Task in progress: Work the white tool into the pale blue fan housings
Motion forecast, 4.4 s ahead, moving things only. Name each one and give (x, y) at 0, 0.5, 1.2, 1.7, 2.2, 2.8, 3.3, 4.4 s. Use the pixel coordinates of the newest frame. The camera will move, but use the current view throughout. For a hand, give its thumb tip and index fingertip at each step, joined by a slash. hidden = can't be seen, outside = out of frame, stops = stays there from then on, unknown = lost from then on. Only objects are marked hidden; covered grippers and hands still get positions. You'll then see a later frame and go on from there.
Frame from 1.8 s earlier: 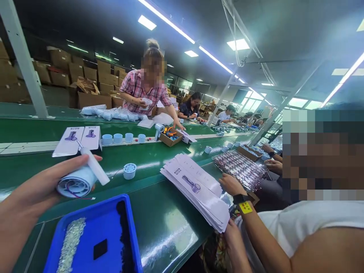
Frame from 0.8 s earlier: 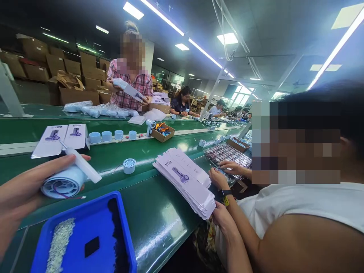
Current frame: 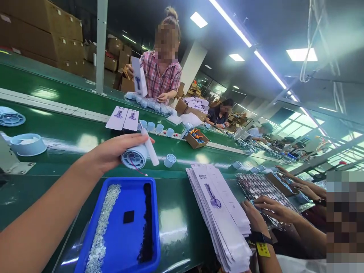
white pen-shaped tool: (150, 149) (150, 150) (169, 163) (156, 206) (159, 223) (154, 218) (166, 180) (153, 188)
pale blue fan housing: (135, 155) (136, 160) (154, 178) (88, 119) (109, 121) (116, 124) (140, 144) (153, 169)
left hand: (151, 137)/(154, 143) (153, 140)/(154, 147) (174, 168)/(171, 172) (80, 109)/(75, 110) (103, 108)/(108, 112) (109, 114)/(109, 117) (145, 133)/(138, 139) (156, 143)/(140, 164)

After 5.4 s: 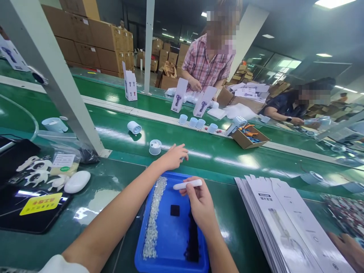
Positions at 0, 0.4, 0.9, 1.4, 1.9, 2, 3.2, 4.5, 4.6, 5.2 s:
white pen-shaped tool: (187, 184) (181, 186) (186, 187) (184, 190) (200, 185) (199, 185) (217, 198) hidden hidden hidden
pale blue fan housing: (155, 147) (161, 148) (161, 143) (164, 139) (166, 124) (163, 122) (189, 139) hidden (208, 167) (181, 157)
left hand: (179, 161)/(187, 162) (162, 153)/(167, 145) (164, 148)/(167, 139) (170, 142)/(172, 133) (168, 118)/(161, 119) (166, 115)/(158, 118) (191, 135)/(190, 138) (241, 180)/(207, 193) (246, 183)/(212, 190) (186, 161)/(183, 155)
right hand: (188, 184)/(186, 183) (183, 183)/(181, 183) (185, 184)/(185, 185) (182, 187)/(182, 189) (199, 183)/(198, 182) (198, 183)/(197, 182) (214, 197)/(216, 193) unknown

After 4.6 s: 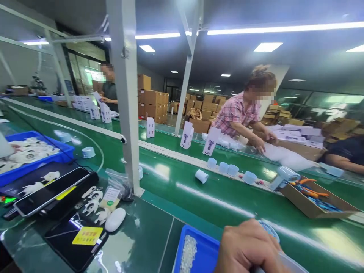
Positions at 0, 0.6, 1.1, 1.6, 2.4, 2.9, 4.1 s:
white pen-shaped tool: hidden hidden (255, 259) (228, 231) (221, 243) (247, 259) (256, 268)
pale blue fan housing: (264, 246) (222, 212) (227, 209) stops
pale blue fan housing: (201, 176) (201, 176) (225, 174) (214, 165) (210, 181) (209, 182) (227, 195)
left hand: outside (225, 216)/(220, 207) (222, 176)/(218, 170) (213, 165)/(206, 159) (209, 167)/(209, 171) (211, 168)/(210, 174) (228, 189)/(221, 190)

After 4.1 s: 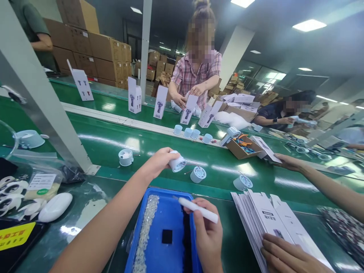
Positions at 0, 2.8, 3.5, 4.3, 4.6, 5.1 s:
white pen-shaped tool: (198, 210) hidden (177, 197) (177, 207) (196, 205) (191, 206)
pale blue fan housing: (177, 162) (176, 169) stops
pale blue fan housing: (126, 157) (126, 157) (151, 165) (151, 161) (162, 158) (166, 149)
left hand: (183, 154)/(177, 156) (176, 163)/(177, 157) (156, 169)/(160, 159) (156, 165)/(160, 155) (169, 160)/(170, 150) (174, 146)/(165, 136)

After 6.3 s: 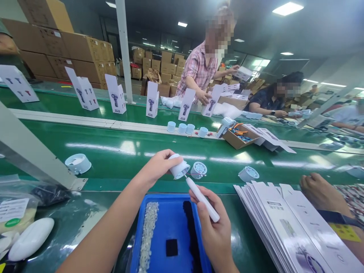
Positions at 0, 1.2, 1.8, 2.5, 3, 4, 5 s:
white pen-shaped tool: (202, 199) (196, 202) (189, 203) (175, 208) (196, 206) (195, 202) (193, 212)
pale blue fan housing: (179, 166) (209, 186) (165, 160) (221, 171) stops
left hand: (185, 158)/(178, 162) (199, 161)/(192, 178) (172, 167)/(167, 154) (132, 136)/(139, 139) (126, 133)/(130, 144) (124, 130)/(130, 139) (153, 161)/(151, 155)
right hand: (199, 202)/(198, 190) (202, 204)/(182, 193) (188, 204)/(186, 196) (177, 208)/(174, 205) (192, 201)/(193, 207) (190, 198)/(192, 205) (192, 204)/(189, 209)

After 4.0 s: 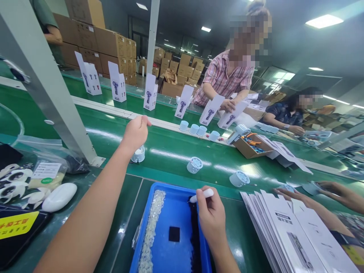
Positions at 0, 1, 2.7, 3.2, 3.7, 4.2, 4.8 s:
white pen-shaped tool: (202, 195) (200, 202) hidden hidden (238, 192) (216, 178) (211, 194)
pale blue fan housing: (138, 155) (138, 155) (215, 181) (214, 175) (213, 174) (183, 159) (184, 160)
left hand: (147, 117)/(150, 127) (166, 151)/(164, 146) (211, 149)/(197, 168) (213, 152)/(200, 168) (197, 177)/(214, 165) (180, 166)/(190, 159) (136, 135)/(129, 132)

